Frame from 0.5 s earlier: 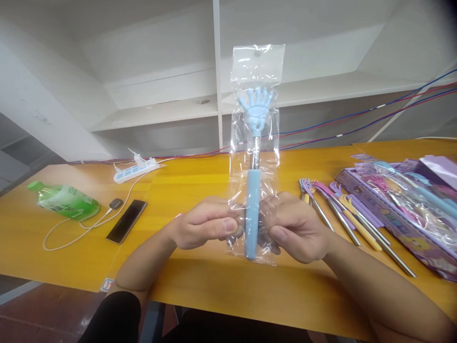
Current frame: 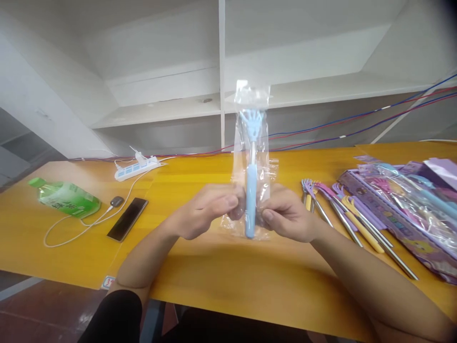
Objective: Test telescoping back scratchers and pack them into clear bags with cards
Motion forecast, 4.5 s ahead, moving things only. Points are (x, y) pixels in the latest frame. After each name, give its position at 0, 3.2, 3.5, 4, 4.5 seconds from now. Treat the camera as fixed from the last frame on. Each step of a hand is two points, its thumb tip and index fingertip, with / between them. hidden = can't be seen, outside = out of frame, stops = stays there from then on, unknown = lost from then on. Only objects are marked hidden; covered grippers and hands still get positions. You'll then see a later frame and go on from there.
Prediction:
blue back scratcher in clear bag: (252, 167) (236, 190) (229, 191) (220, 234) (185, 302)
pink printed card: hidden hidden (255, 187) (244, 184) hidden
left hand: (241, 198)/(232, 220) (246, 191)/(236, 169) (231, 176)/(231, 169) (219, 174)/(229, 170) (203, 153)/(208, 156)

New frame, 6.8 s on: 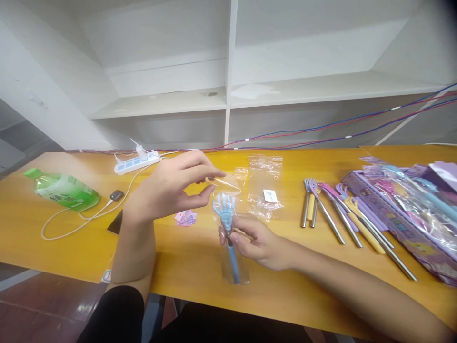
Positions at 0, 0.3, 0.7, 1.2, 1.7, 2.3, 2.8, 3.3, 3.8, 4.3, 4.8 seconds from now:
blue back scratcher in clear bag: (228, 229) (229, 232) (227, 220) (218, 209) (216, 201) (222, 201) (231, 202) (233, 202) (233, 204) stops
pink printed card: hidden hidden hidden hidden (262, 200) (398, 209) (306, 160) (254, 165) (240, 175) (239, 179) (239, 183)
left hand: (211, 183)/(225, 179) (212, 188)/(226, 180) (215, 181)/(218, 182) (219, 169)/(218, 166) (211, 162)/(227, 171) (224, 172)/(230, 173) (236, 170)/(240, 171) (235, 164)/(233, 156) stops
right hand: (228, 235)/(224, 245) (229, 238)/(225, 247) (228, 238)/(225, 242) (228, 232)/(220, 216) (273, 195)/(235, 175) (337, 191)/(331, 110) (279, 174)/(291, 163) (250, 170)/(255, 152) (246, 170)/(236, 167) (249, 177)/(233, 176) (247, 176)/(230, 179)

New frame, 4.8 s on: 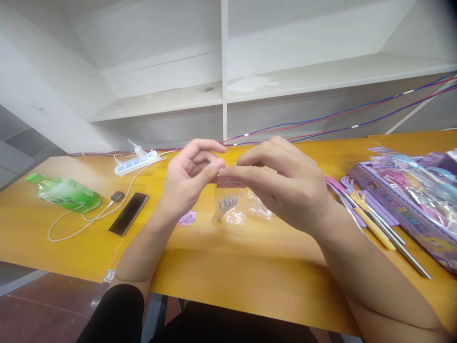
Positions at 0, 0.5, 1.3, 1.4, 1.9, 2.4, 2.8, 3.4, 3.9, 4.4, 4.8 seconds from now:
blue back scratcher in clear bag: (226, 207) (223, 204) (225, 202) (227, 200) (229, 190) (231, 192) (228, 196) (229, 192) (235, 199) (236, 191) (370, 149)
pink printed card: (229, 182) (224, 184) (229, 181) (232, 176) (230, 157) (231, 156) (236, 155) (242, 158) (249, 173) (231, 156) (343, 108)
left hand: (224, 162)/(223, 152) (222, 158)/(219, 149) (222, 167)/(221, 150) (233, 182)/(229, 158) (233, 174)/(234, 164) (233, 175)/(237, 165) (231, 168)/(236, 161) (234, 173)/(235, 173) (238, 182)/(246, 188) (229, 164)/(224, 171) (223, 163)/(222, 142)
right hand: (237, 175)/(220, 178) (240, 178)/(224, 181) (237, 173)/(230, 167) (239, 168)/(234, 171) (244, 157)/(233, 156) (239, 171)/(234, 160) (248, 180)/(247, 182) (239, 165)/(237, 162) (225, 176)/(256, 178) (232, 208)/(243, 201) (388, 190)/(382, 182)

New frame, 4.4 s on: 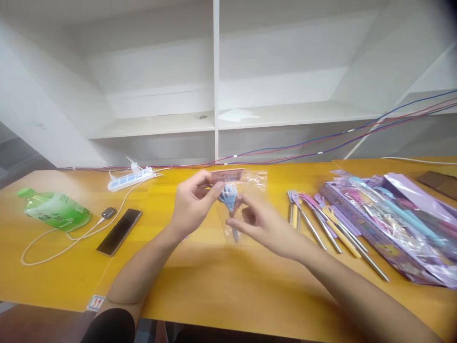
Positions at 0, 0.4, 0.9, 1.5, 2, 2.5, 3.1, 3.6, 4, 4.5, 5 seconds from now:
blue back scratcher in clear bag: (230, 205) (331, 174) (395, 206) hidden hidden hidden hidden hidden hidden hidden hidden
pink printed card: (226, 175) (308, 141) hidden hidden hidden hidden hidden hidden hidden hidden hidden
purple telescoping back scratcher: (308, 222) (308, 222) (308, 222) (308, 212) (343, 232) (339, 214) (239, 160) (309, 126) (338, 136) (305, 155) (304, 157)
purple handle grip: (346, 224) (346, 224) (346, 224) hidden hidden hidden (232, 166) (232, 192) (242, 209) stops
left hand: (225, 182)/(220, 188) (219, 181)/(218, 164) (221, 187)/(223, 173) (225, 188)/(227, 178) (225, 190)/(228, 179) (225, 192)/(228, 182) (243, 200)/(239, 185) (240, 194)/(222, 203) (252, 223)/(229, 216) stops
right hand: (227, 220)/(235, 214) (347, 206)/(343, 199) (403, 209)/(410, 210) (314, 222)/(318, 225) (340, 221)/(348, 229) (334, 215)/(346, 227) (229, 178)/(235, 187) (275, 147)/(278, 173) (294, 144)/(303, 178) (272, 156)/(286, 183) (269, 157)/(283, 182)

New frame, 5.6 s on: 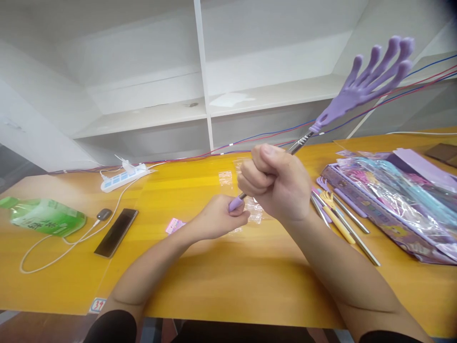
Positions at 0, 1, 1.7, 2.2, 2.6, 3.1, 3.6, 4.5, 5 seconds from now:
purple telescoping back scratcher: (303, 140) (284, 139) (270, 140) (256, 148) (249, 152) (244, 156) (241, 159) (238, 165) (238, 166)
purple handle grip: (234, 204) (234, 204) (228, 199) (194, 174) (187, 177) (188, 179) (189, 181) (194, 181) (194, 182)
left hand: (250, 218)/(225, 212) (255, 226)/(225, 215) (252, 221)/(221, 211) (187, 159)/(195, 164) (171, 160)/(179, 167) (173, 163)/(178, 171) (172, 164)/(178, 173) (177, 165)/(182, 175) (178, 165)/(181, 175)
right hand: (259, 144)/(276, 174) (247, 148)/(265, 172) (260, 142)/(265, 150) (286, 123)/(291, 119) (274, 134)/(281, 131) (263, 143)/(273, 140) (258, 146)/(272, 145) (251, 152)/(267, 151) (251, 152)/(267, 154)

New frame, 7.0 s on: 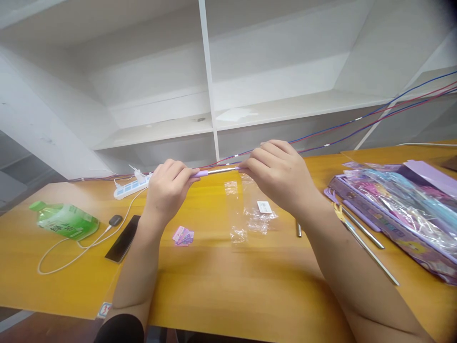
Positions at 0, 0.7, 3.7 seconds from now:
purple telescoping back scratcher: (231, 169) (240, 156) (280, 139)
purple handle grip: (199, 174) (178, 167) (140, 160)
left hand: (198, 175)/(196, 174) (176, 167)/(174, 167) (144, 167)/(132, 161)
right hand: (248, 161)/(246, 171) (272, 148)/(277, 156) unknown

